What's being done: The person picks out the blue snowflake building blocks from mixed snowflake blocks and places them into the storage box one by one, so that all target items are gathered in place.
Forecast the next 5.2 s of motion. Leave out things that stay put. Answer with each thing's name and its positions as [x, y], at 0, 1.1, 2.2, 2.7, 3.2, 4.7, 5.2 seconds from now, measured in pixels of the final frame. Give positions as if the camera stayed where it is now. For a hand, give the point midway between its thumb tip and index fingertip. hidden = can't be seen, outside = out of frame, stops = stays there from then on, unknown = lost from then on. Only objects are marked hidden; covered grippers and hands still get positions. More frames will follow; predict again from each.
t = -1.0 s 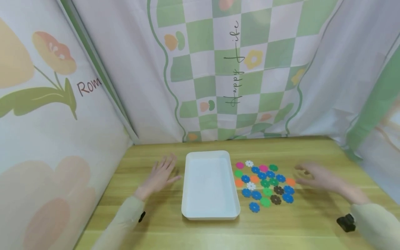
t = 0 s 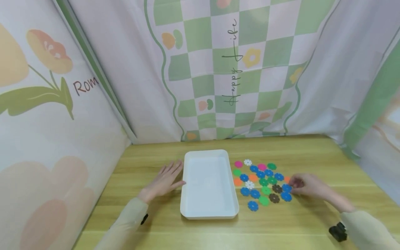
blue snowflake block: [287, 188] [286, 187] [274, 180] [250, 178] [228, 180] [198, 202] [198, 204]
right hand: [298, 190] [296, 189] [284, 177] [260, 175] [239, 176] [208, 198] [209, 198]

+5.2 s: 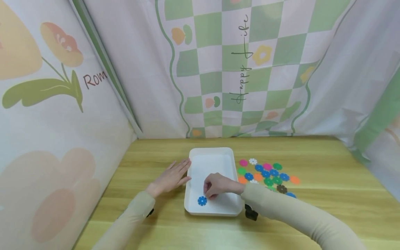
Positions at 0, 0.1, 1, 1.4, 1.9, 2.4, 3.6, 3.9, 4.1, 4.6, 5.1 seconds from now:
blue snowflake block: [291, 196] [291, 196] [291, 196] [291, 196] [291, 196] [291, 197] [279, 188] [262, 181] [252, 178] [225, 179] [209, 181]
right hand: [213, 195] [215, 193] [258, 180] [284, 184] [301, 192] [299, 197] [289, 185] [273, 179] [262, 176] [236, 176] [220, 179]

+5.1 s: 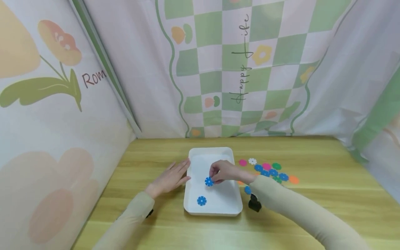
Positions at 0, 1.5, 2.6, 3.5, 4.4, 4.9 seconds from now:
blue snowflake block: [209, 181] [201, 192] stops
right hand: [220, 179] [211, 188] [249, 174] [293, 171] [293, 176] [294, 175]

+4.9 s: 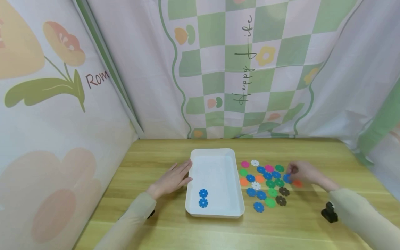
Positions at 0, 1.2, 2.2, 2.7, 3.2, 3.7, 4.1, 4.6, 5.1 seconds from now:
blue snowflake block: [288, 178] [244, 169] [208, 179] [203, 182] stops
right hand: [297, 177] [253, 166] [218, 176] [213, 179] [211, 180] [215, 177] [232, 171] [264, 169] [283, 172]

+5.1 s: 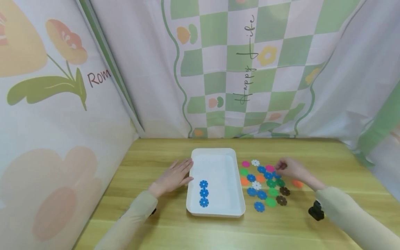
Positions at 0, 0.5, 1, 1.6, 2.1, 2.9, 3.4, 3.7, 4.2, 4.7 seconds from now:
blue snowflake block: [276, 174] [276, 174] [275, 174] [276, 174] [265, 167] [222, 166] [210, 170] [205, 173] stops
right hand: [284, 172] [287, 175] [286, 175] [288, 173] [274, 166] [233, 164] [220, 168] [215, 171] [213, 172] [213, 173]

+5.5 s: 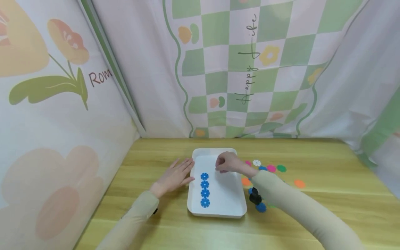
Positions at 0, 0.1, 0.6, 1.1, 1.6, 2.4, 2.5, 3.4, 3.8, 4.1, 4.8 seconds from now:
blue snowflake block: [269, 176] [269, 176] [269, 176] [269, 176] [269, 175] [267, 174] [267, 173] [237, 159] [221, 160] [212, 164] [204, 168]
right hand: [225, 168] [229, 168] [257, 168] [278, 172] [280, 177] [280, 174] [279, 173] [248, 157] [231, 157] [222, 161] [214, 165]

